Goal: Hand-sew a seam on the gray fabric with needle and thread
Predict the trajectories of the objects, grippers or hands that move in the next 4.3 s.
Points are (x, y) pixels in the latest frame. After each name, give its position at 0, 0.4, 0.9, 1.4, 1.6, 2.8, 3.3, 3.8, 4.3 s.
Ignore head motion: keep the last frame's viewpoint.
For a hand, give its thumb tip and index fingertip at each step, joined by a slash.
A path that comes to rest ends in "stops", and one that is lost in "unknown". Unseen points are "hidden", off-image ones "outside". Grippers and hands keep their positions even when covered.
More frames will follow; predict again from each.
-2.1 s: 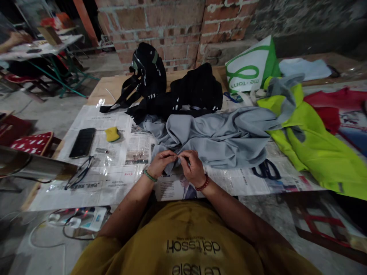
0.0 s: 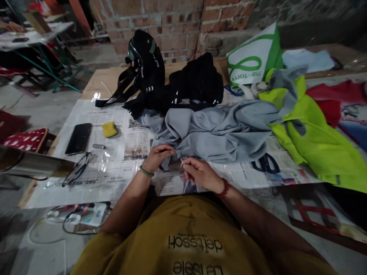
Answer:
sewing needle with thread: (181, 160) (177, 160) (178, 158) (181, 155) (182, 154) (187, 142) (186, 145) (199, 132) (223, 103)
left hand: (175, 152)/(174, 151) (175, 153)/(174, 152) (177, 155)/(177, 154) (180, 158)/(181, 157) (180, 157)/(180, 146) (180, 156)/(184, 154) (178, 153)/(179, 151) (176, 151)/(176, 151) (175, 151)/(174, 150)
right hand: (183, 163)/(182, 165) (178, 163)/(177, 165) (177, 161)/(178, 164) (179, 157)/(179, 160) (182, 151)/(185, 153) (191, 145)/(188, 146) (187, 142)/(188, 144) (195, 130)/(196, 132) (220, 105)/(220, 105)

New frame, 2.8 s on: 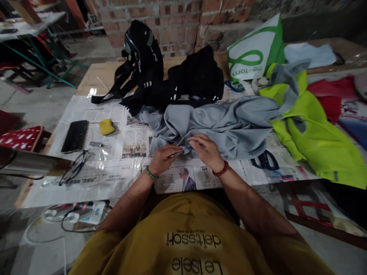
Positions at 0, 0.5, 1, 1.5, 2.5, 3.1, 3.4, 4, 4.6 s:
gray fabric: (210, 127) (210, 126) (210, 123) (207, 128) (208, 118) (208, 127) stops
sewing needle with thread: (187, 140) (186, 143) (199, 129) (225, 99) (190, 128) (178, 145) (179, 144) (178, 144) (184, 130)
left hand: (180, 154)/(184, 152) (178, 150)/(179, 148) (175, 149)/(175, 148) (174, 148)/(174, 147) (175, 149)/(174, 148) (175, 150)/(174, 149) (175, 149)/(174, 148) (178, 151)/(178, 150) (173, 146)/(172, 146)
right hand: (191, 143)/(188, 143) (187, 140)/(188, 141) (195, 127)/(196, 129) (221, 101)/(221, 101) (194, 129)/(190, 129) (186, 148)/(178, 151) (183, 145)/(179, 142) (177, 141)/(180, 146) (186, 136)/(182, 135)

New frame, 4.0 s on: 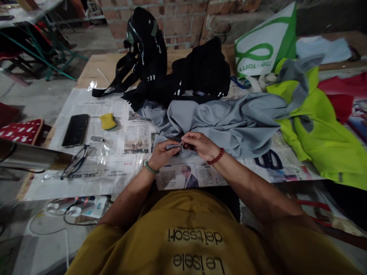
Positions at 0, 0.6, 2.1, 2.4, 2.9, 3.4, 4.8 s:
gray fabric: (213, 124) (213, 122) (212, 115) (212, 123) stops
sewing needle with thread: (181, 141) (188, 127) (209, 119) (235, 110) (270, 100) (203, 136) (185, 150)
left hand: (181, 148)/(181, 147) (177, 143)/(176, 143) (176, 145)/(175, 144) (176, 145)/(174, 142) (176, 145)/(173, 142) (176, 144)/(174, 142) (182, 153)/(183, 152)
right hand: (180, 138)/(184, 143) (190, 133)/(186, 132) (207, 121)/(204, 123) (230, 115)/(228, 116) (264, 105)/(261, 106) (205, 139)/(203, 139) (182, 151)/(184, 155)

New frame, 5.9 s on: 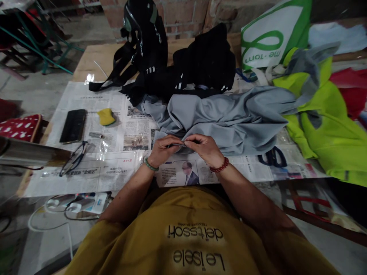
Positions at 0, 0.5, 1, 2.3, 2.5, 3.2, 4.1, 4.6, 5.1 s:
gray fabric: (217, 121) (217, 121) (217, 107) (217, 117) (217, 120) stops
sewing needle with thread: (183, 142) (197, 129) (214, 110) (190, 128) (183, 138) (182, 139) (183, 141) (180, 140) (180, 142)
left hand: (181, 145)/(184, 144) (182, 146)/(179, 147) (178, 143)/(176, 145) (179, 144)/(177, 141) (178, 144)/(176, 141) (179, 143)/(177, 141) (184, 147)/(183, 145) (182, 144)/(180, 142) (180, 143)/(178, 140)
right hand: (185, 142)/(184, 142) (193, 128)/(196, 131) (208, 112)/(210, 113) (193, 128)/(190, 129) (188, 138)/(182, 141) (189, 141)/(180, 144) (185, 135)/(187, 137) (181, 136)/(182, 142) (181, 149)/(179, 144)

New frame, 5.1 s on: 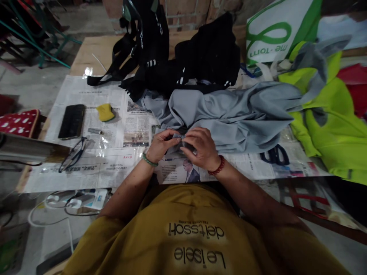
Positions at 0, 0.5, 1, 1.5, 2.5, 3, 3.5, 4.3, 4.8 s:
sewing needle with thread: (182, 139) (183, 138) (187, 139) (208, 127) (275, 120) (198, 145) (182, 149) (183, 146) (187, 146)
left hand: (182, 140)/(179, 136) (183, 140)/(181, 135) (182, 138)/(180, 138) (180, 137)/(178, 136) (177, 136)/(175, 135) (178, 137)/(175, 135) (180, 139)/(177, 137) (183, 142)/(182, 142) (186, 148)/(187, 146)
right hand: (182, 146)/(181, 141) (185, 140)/(182, 141) (191, 141)/(187, 142) (208, 128)/(207, 129) (277, 121)/(276, 118) (204, 147)/(199, 146) (183, 148)/(183, 151) (182, 148)/(183, 151) (183, 146)/(187, 150)

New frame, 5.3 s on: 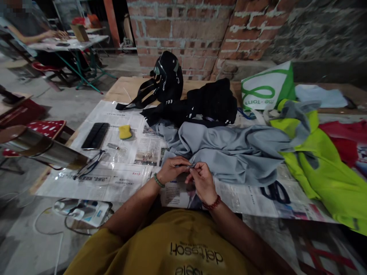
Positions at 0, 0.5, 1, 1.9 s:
sewing needle with thread: (191, 167) (210, 155) (189, 161) (200, 151)
right hand: (189, 167)/(195, 167) (211, 157)/(207, 158) (190, 160)/(190, 160) (199, 151)/(202, 150)

